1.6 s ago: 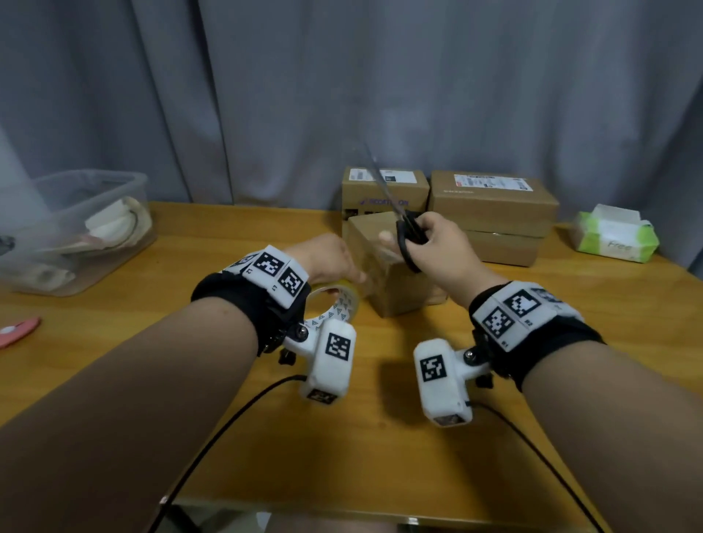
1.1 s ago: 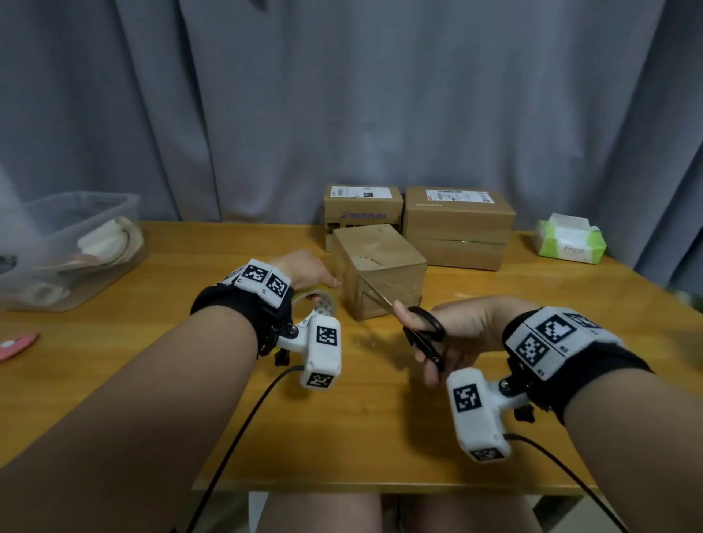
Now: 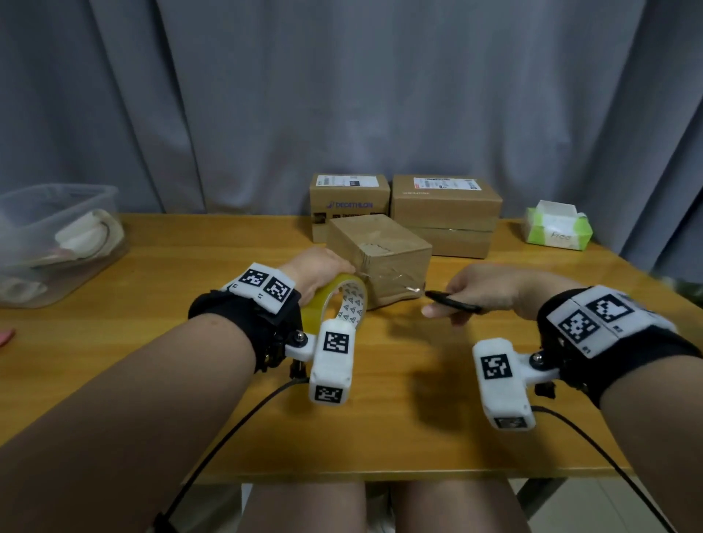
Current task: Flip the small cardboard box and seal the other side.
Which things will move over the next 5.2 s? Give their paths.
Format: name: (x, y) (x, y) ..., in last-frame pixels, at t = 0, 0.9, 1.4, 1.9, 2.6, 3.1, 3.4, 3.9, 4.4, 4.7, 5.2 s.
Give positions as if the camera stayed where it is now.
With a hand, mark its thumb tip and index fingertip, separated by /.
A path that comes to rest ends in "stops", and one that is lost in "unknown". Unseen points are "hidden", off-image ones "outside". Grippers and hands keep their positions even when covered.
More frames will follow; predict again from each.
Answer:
small cardboard box: (379, 258) (341, 257) (348, 258) (348, 258) (348, 258) (331, 258) (332, 254) (327, 269) stops
yellow tape roll: (335, 304) (312, 317) (317, 307) (314, 309) (300, 313) (294, 316) (289, 317) (314, 281) (361, 259) (390, 263) (398, 285)
black-handled scissors: (442, 298) (367, 223) (410, 322) (386, 310) (393, 314) (364, 327) stops
left hand: (354, 267)/(352, 273) (337, 272)/(335, 285) (337, 273)/(329, 283) (337, 275)/(329, 291) (322, 281)/(316, 297) (312, 268)/(309, 271) (315, 268)/(306, 268) (317, 219)/(307, 228) (359, 201)/(347, 206) (363, 210)/(369, 219) (349, 223)/(340, 233)
right hand: (421, 311)/(446, 317) (355, 243)/(371, 250) (385, 314)/(423, 353) (366, 304)/(399, 339) (366, 325)/(408, 339) (337, 245)/(348, 232) (347, 273)/(343, 231) (323, 239)/(323, 241) (357, 197)/(354, 200) (369, 202)/(384, 198) (372, 231)/(392, 246)

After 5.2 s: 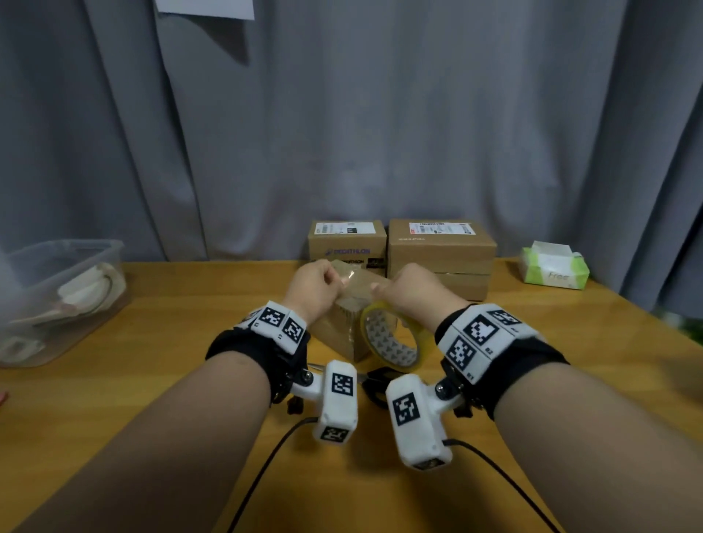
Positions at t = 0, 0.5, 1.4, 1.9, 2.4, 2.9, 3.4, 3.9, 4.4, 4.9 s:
small cardboard box: (349, 310) (349, 310) (346, 309) (344, 304) (355, 291) (371, 294) (377, 302) (380, 304) (380, 303) (389, 298)
yellow tape roll: (397, 335) (395, 331) (399, 339) (390, 343) (376, 344) (329, 347) (316, 327) (306, 339) (276, 341) (301, 339)
left hand: (346, 275)/(337, 285) (333, 272)/(324, 281) (337, 286)/(310, 260) (355, 295)/(351, 284) (348, 292)/(359, 281) (362, 306)/(331, 284) (333, 297)/(327, 278) (329, 304)/(329, 298) (301, 317)/(304, 302) (323, 310)/(321, 296)
right hand: (369, 284)/(389, 297) (363, 289)/(388, 292) (361, 300)/(388, 303) (378, 293)/(386, 309) (377, 300)/(359, 281) (370, 304)/(386, 304) (337, 285)/(334, 273) (332, 279)/(337, 274) (334, 280)/(341, 269) (344, 293)/(352, 261)

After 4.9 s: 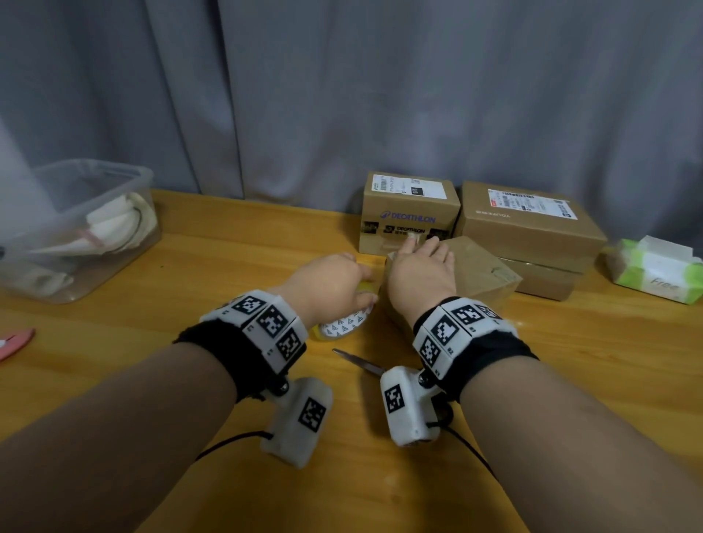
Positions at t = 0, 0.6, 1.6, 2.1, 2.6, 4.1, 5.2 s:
small cardboard box: (456, 286) (440, 289) (439, 290) (418, 292) (432, 280) (416, 280) (416, 280)
yellow tape roll: (344, 316) (345, 314) (341, 310) (339, 312) (311, 326) (317, 323) (304, 335)
black-handled scissors: (376, 369) (376, 369) (433, 349) (397, 228) (383, 248) (422, 335) (387, 366)
left hand: (378, 294)/(375, 273) (377, 283)/(373, 271) (366, 281)/(361, 271) (370, 275)/(362, 282) (343, 289)/(323, 297) (359, 302)/(332, 298) (348, 301)/(330, 310)
right hand: (402, 273)/(417, 233) (398, 245)/(389, 244) (457, 361)/(442, 340) (389, 246)/(410, 229) (382, 271)/(395, 245) (383, 322)/(409, 353) (406, 380)/(407, 337)

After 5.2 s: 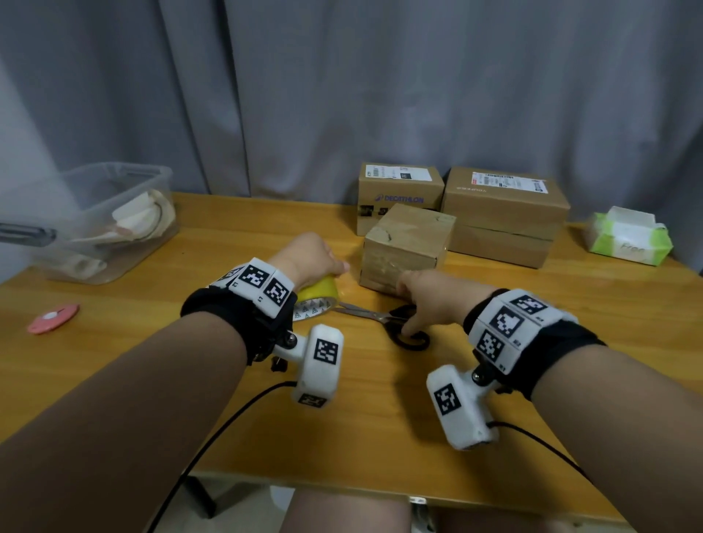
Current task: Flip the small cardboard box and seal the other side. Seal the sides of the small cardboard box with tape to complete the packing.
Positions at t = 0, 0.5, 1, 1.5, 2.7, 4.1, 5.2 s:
small cardboard box: (406, 251) (408, 248) (402, 262) (398, 266) (401, 253) (412, 254) (387, 236)
yellow tape roll: (314, 299) (315, 289) (314, 288) (322, 294) hidden (258, 275) hidden
left hand: (351, 264)/(336, 272) (344, 234)/(334, 246) (334, 238)/(335, 240) (342, 256)/(340, 249) (290, 265)/(290, 262) (373, 213)/(384, 235) (373, 182)/(373, 229)
right hand: (404, 329)/(403, 296) (375, 256)/(375, 214) (370, 227)/(372, 207) (338, 236)/(340, 237) (367, 250)/(420, 234) (456, 227)/(444, 238) (404, 227)/(396, 197)

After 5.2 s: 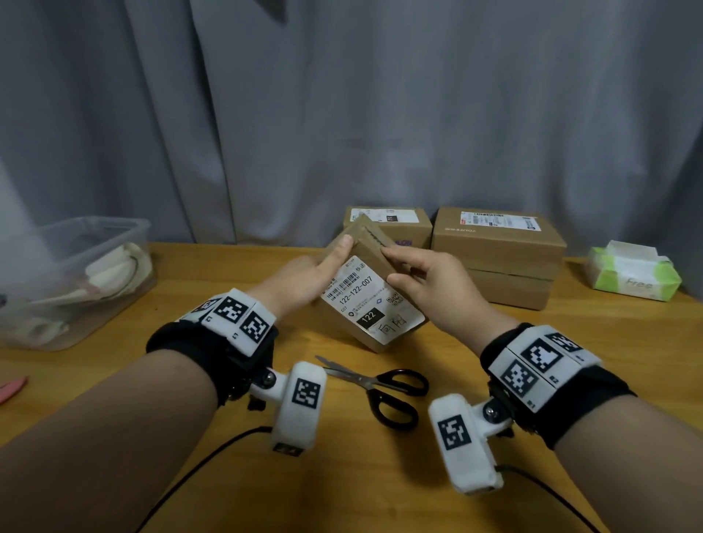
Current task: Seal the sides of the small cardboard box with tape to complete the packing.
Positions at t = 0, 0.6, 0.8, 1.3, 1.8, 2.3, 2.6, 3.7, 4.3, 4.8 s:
small cardboard box: (371, 286) (382, 300) (382, 301) (386, 301) stops
yellow tape roll: hidden hidden (252, 371) (295, 279) (382, 221) (391, 240) (401, 239) (391, 238) (394, 234) (422, 234)
left hand: (350, 231)/(355, 279) (317, 322)/(291, 299) (281, 359)/(262, 328) (316, 222)/(317, 222) (347, 176)/(325, 162) (348, 208)/(342, 216) (318, 213)/(315, 226) (331, 294)/(332, 308) (354, 241)/(343, 247) (372, 269)/(352, 246)
right hand: (388, 276)/(379, 244) (396, 290)/(382, 267) (396, 293)/(388, 265) (392, 268)/(387, 257) (376, 191)/(379, 221) (389, 194)/(412, 234) (386, 185)/(424, 212) (358, 214)/(366, 208) (381, 196)/(392, 202) (385, 218)/(410, 208)

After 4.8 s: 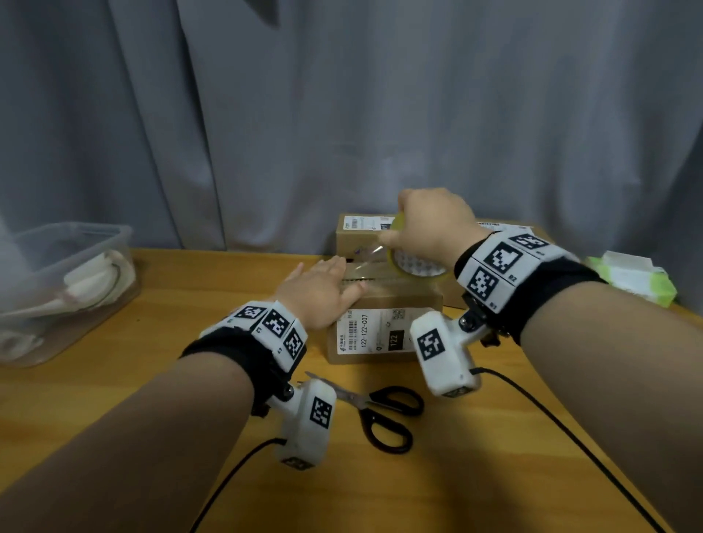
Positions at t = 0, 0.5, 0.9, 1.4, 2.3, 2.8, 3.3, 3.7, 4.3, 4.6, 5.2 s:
small cardboard box: (382, 314) (388, 314) (376, 315) (370, 313) (379, 316) (384, 293) (333, 307) (345, 306) (350, 304) (354, 305) (339, 305)
yellow tape roll: (417, 247) (424, 246) (408, 247) (459, 282) (447, 308) (430, 219) (324, 225) (395, 226) (433, 268) (436, 278) (413, 276)
left hand: (365, 282)/(344, 256) (382, 306)/(359, 269) (386, 308)/(366, 268) (381, 310)/(354, 266) (417, 328)/(409, 254) (410, 286)/(363, 222) (340, 286)/(332, 246) (336, 289)/(321, 238) (344, 290)/(326, 238) (349, 288)/(336, 241) (391, 294)/(374, 235)
right hand: (379, 229)/(405, 218) (404, 212)/(432, 200) (388, 207)/(414, 216) (414, 259)/(439, 263) (413, 279)/(433, 284) (433, 177)/(435, 189) (284, 191)/(311, 196) (354, 194)/(366, 206) (375, 244)/(398, 250) (377, 244)/(390, 254) (390, 231)/(397, 234)

